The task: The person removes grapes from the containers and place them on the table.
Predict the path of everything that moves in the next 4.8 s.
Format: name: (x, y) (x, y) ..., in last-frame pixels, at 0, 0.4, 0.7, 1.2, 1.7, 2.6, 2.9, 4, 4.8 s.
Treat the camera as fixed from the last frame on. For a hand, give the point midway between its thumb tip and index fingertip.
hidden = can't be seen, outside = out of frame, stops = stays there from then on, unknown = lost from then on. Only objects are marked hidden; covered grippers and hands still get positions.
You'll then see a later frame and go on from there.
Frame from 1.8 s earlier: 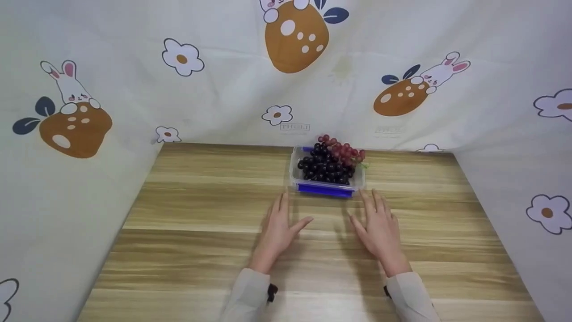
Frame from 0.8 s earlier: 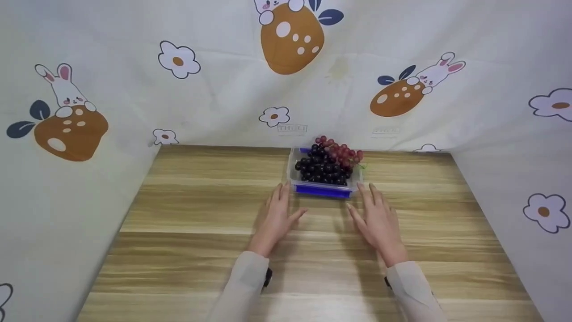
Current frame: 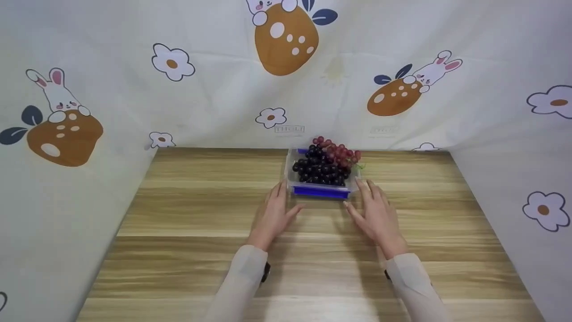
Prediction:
left hand: (291, 193) (292, 193) (291, 192) (292, 189) (292, 185) (292, 175) stops
right hand: (348, 192) (347, 183) (346, 179) (346, 173) (345, 165) (345, 158) (345, 156) (339, 159) (335, 156)

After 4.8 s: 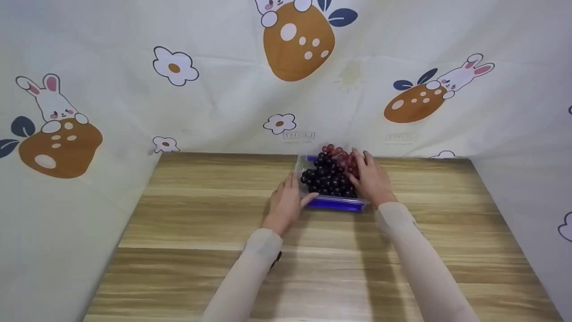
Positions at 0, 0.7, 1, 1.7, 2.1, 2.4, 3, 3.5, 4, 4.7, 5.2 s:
bunch of red grapes: (346, 161) (346, 161) (346, 161) (344, 159) (345, 160) (347, 159) (349, 158) (354, 159) (361, 160) (371, 165) (377, 167)
right hand: (347, 164) (346, 162) (344, 161) (345, 163) (347, 162) (349, 161) (352, 158) (358, 157) (364, 159) (373, 164) (379, 167)

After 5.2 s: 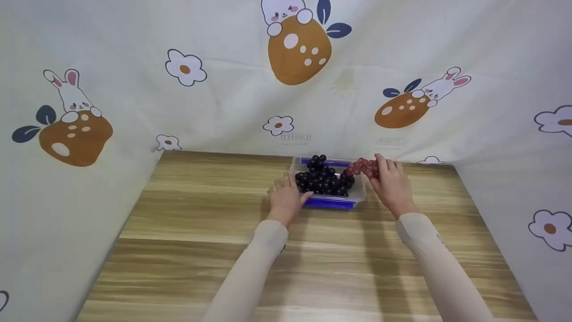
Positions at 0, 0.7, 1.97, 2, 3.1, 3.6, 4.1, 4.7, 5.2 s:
bunch of red grapes: (367, 167) (375, 173) (381, 185) (381, 185) (391, 186) (393, 187) (392, 187) (389, 187) (387, 188)
right hand: (369, 167) (377, 172) (384, 186) (384, 186) (395, 188) (396, 188) (395, 189) (392, 189) (390, 190)

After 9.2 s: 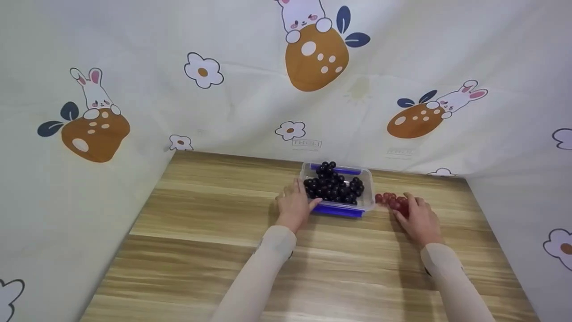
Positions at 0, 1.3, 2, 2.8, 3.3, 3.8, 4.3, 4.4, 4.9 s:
right hand: (396, 205) (393, 202) (388, 196) (381, 194) (377, 192) (368, 188) (357, 187) (356, 187) (348, 188)

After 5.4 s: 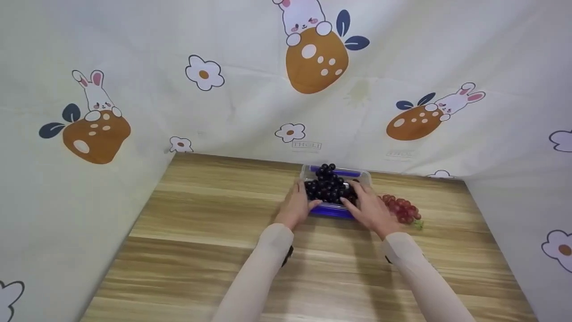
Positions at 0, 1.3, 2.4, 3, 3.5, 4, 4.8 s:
right hand: (341, 192) (330, 194) (326, 190) (324, 190) (322, 190) stops

